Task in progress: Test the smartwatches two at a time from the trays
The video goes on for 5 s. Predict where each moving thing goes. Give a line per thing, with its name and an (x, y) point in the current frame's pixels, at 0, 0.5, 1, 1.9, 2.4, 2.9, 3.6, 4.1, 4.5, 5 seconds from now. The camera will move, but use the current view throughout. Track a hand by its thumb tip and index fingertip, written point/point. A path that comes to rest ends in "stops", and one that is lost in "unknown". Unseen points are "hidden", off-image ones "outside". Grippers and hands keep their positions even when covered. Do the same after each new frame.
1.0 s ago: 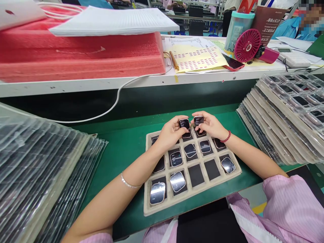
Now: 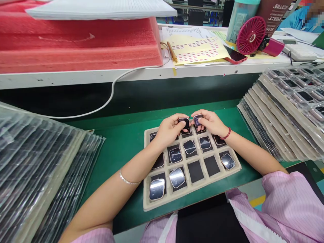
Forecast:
left hand: (188, 123)/(189, 119) (189, 125)/(188, 116) (188, 125)/(188, 114) (186, 126)/(187, 110) (182, 128)/(187, 112) (187, 125)/(186, 112) (188, 124)/(187, 113) (188, 118)/(189, 119) (185, 118)/(190, 113) (187, 124)/(188, 113)

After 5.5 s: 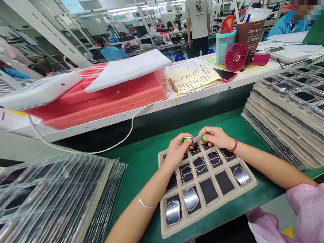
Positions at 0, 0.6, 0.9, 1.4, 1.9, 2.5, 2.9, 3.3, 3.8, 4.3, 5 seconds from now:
smartwatch with black screen: (187, 140) (187, 140) (188, 140) (188, 138) (188, 139) (188, 138) (188, 136) (182, 131) (190, 136) (191, 137) (195, 139)
smartwatch with black screen: (205, 138) (203, 134) (204, 135) (203, 135) (204, 136) (202, 135) (202, 133) (207, 122) (203, 132) (204, 133) (203, 135)
left hand: (195, 138)/(193, 138) (194, 142)/(191, 136) (194, 144)/(191, 135) (192, 145)/(191, 134) (194, 143)/(192, 134) (193, 144)/(191, 132) (194, 144)/(189, 128) (179, 127)/(191, 131) (197, 143)/(190, 130) (194, 140)/(193, 128) (198, 142)/(194, 129)
right hand: (202, 139)/(199, 138) (203, 139)/(195, 131) (204, 141)/(197, 132) (206, 141)/(197, 133) (204, 140)/(197, 133) (205, 142)/(195, 132) (203, 143)/(196, 128) (208, 118)/(199, 127) (203, 141)/(198, 128) (202, 139)/(197, 128) unknown

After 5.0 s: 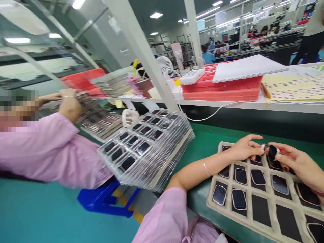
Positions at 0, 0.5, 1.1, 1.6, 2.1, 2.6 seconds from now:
smartwatch with black screen: (264, 148) (266, 149) (261, 145) (259, 146) (265, 153) (268, 209)
smartwatch with black screen: (276, 151) (274, 153) (271, 149) (273, 151) (311, 203) (292, 219)
left hand: (271, 154)/(266, 139) (268, 153)/(267, 142) (267, 148)/(263, 141) (264, 152)/(263, 140) (272, 158)/(270, 149) (266, 201)/(264, 195)

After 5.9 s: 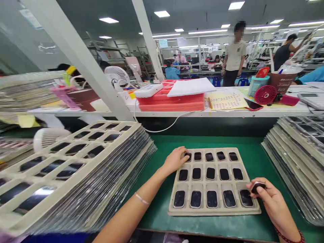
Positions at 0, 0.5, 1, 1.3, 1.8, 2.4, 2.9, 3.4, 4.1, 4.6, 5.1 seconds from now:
smartwatch with black screen: (188, 157) (207, 146) (206, 142) (205, 142) (204, 143) (205, 145) (205, 144) (205, 146) (205, 145) (204, 145) (204, 142)
smartwatch with black screen: (258, 188) (237, 157) (214, 141) (215, 143) stops
left hand: (187, 157)/(188, 154) (210, 148)/(211, 143) (207, 140)/(208, 136) (209, 145)/(209, 139) (208, 148)/(208, 141) (207, 143)/(208, 142) (208, 146)/(208, 143) (208, 147)/(209, 144) (210, 147)/(209, 145) (206, 150)/(207, 141) (205, 149)/(207, 139)
right hand: (255, 185)/(251, 184) (234, 158)/(232, 154) (216, 140)/(213, 139) (215, 145)/(213, 138) (214, 147)/(211, 141) (215, 144)/(212, 143) (213, 147)/(211, 143) (213, 147)/(212, 146) (212, 148)/(210, 146) (213, 151)/(210, 143) (215, 150)/(211, 143)

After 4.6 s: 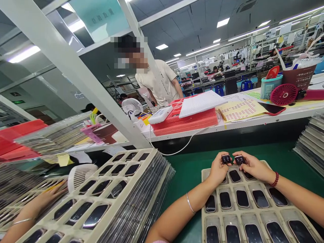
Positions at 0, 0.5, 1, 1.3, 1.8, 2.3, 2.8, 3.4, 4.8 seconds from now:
left hand: (230, 165)/(228, 155) (228, 164)/(227, 152) (233, 164)/(227, 150) (226, 154)/(228, 152) (230, 162)/(228, 151) (229, 158)/(229, 154) (229, 159)/(230, 156) (229, 159)/(230, 156) (232, 164)/(228, 149)
right hand: (239, 166)/(233, 157) (240, 164)/(234, 156) (241, 167)/(232, 153) (239, 156)/(234, 155) (240, 160)/(234, 151) (239, 159)/(234, 155) (239, 159)/(234, 156) (239, 160)/(234, 156) (241, 164)/(233, 152)

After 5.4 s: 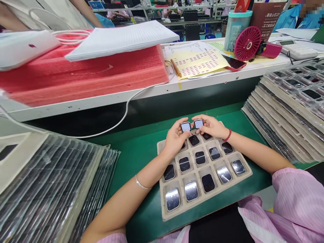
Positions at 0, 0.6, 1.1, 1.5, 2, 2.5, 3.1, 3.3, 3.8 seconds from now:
left hand: (191, 129)/(189, 118) (191, 131)/(189, 121) (191, 128)/(189, 123) (186, 123)/(190, 123) (191, 129)/(189, 118) (191, 128)/(190, 123) (192, 130)/(189, 125) (191, 131)/(189, 123) (188, 134)/(188, 121)
right hand: (199, 129)/(192, 120) (200, 130)/(191, 121) (199, 128)/(191, 123) (197, 127)/(196, 126) (198, 129)/(194, 122) stops

